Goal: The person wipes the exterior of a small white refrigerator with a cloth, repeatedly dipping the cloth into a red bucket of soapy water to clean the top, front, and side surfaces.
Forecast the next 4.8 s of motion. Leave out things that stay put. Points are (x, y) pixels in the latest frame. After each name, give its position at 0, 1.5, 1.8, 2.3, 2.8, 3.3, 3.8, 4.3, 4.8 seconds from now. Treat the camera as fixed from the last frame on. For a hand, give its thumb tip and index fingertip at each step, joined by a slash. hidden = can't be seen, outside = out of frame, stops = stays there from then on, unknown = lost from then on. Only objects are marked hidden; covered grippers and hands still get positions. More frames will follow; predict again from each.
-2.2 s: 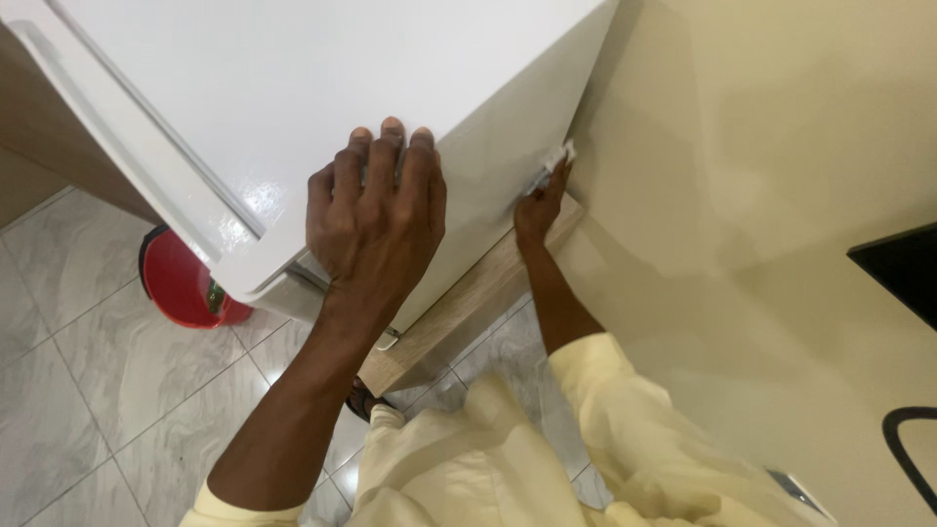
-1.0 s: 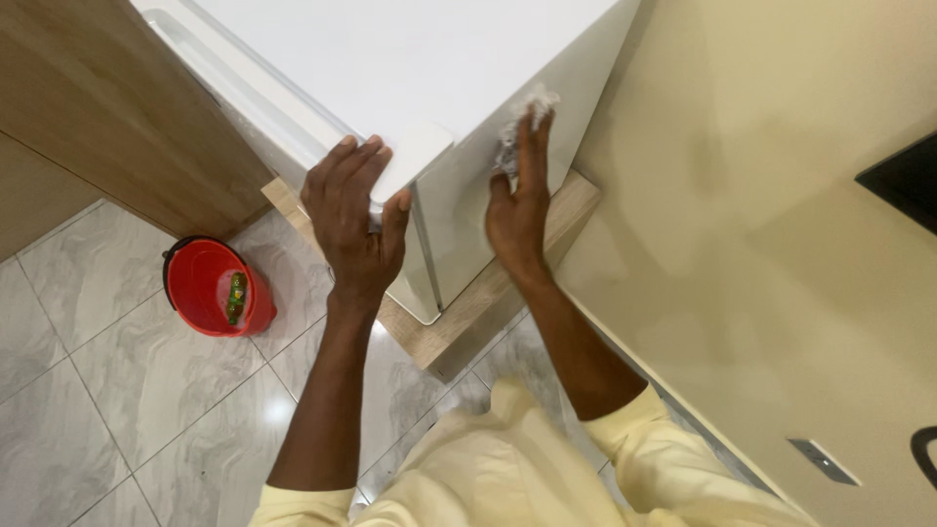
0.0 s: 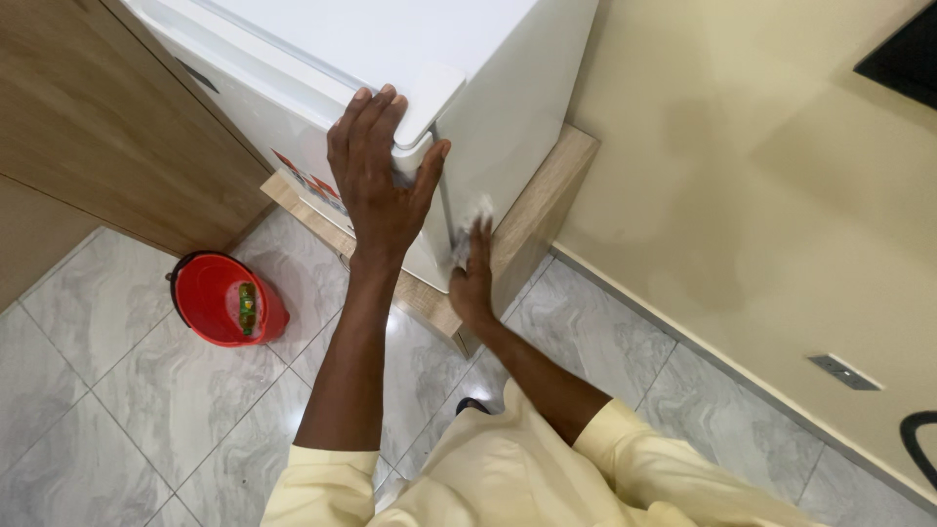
white cleaning cloth: (473, 231) (505, 157) (533, 39) outside (563, 113) (548, 143) (541, 109) (516, 112) (523, 154)
left hand: (444, 141)/(403, 103) (437, 132)/(410, 97) (442, 110)/(406, 84) (469, 121)/(457, 83) (490, 131)/(487, 84) (495, 138)/(491, 89) (504, 136)/(495, 89) (468, 155)/(429, 126) (459, 183)/(414, 134)
right hand: (464, 273)/(476, 218) (499, 196)/(510, 143) (525, 107)/(542, 42) (595, 1)/outside (553, 119)/(565, 100) (536, 162)/(555, 128) (529, 170)/(542, 102) (509, 167)/(517, 113) (517, 174)/(524, 144)

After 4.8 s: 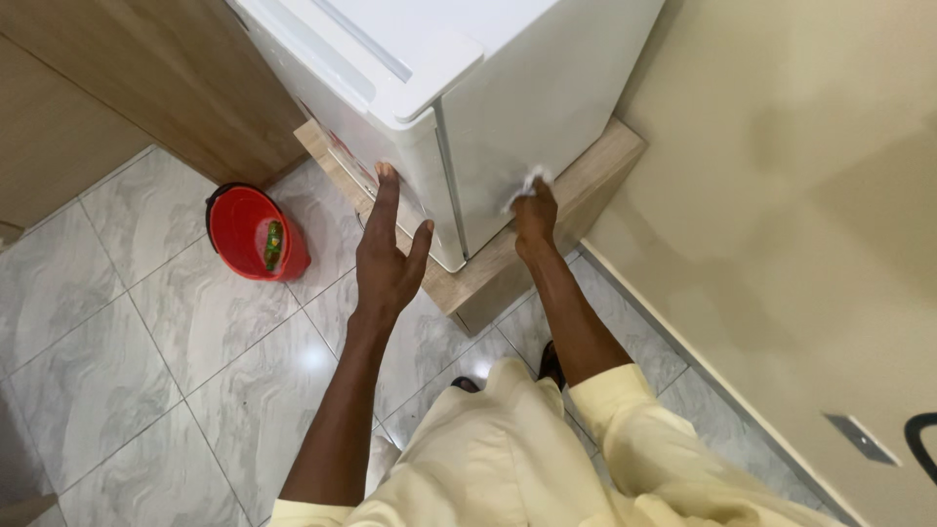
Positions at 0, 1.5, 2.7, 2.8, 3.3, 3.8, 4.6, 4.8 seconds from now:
white cleaning cloth: (529, 186) (480, 240) (623, 12) outside (545, 94) (456, 91) (315, 277) (263, 226)
left hand: (428, 223)/(385, 166) (399, 205)/(373, 161) (422, 206)/(344, 193) (422, 206)/(343, 189) (421, 212)/(337, 194) (407, 218)/(322, 200) (312, 274)/(294, 254) (291, 237)/(225, 217)
right hand: (516, 206)/(533, 175) (476, 228)/(487, 220) (610, 38)/outside outside (545, 115)/(539, 98) (448, 119)/(440, 102) (376, 232)/(360, 214) (326, 132)/(308, 123)

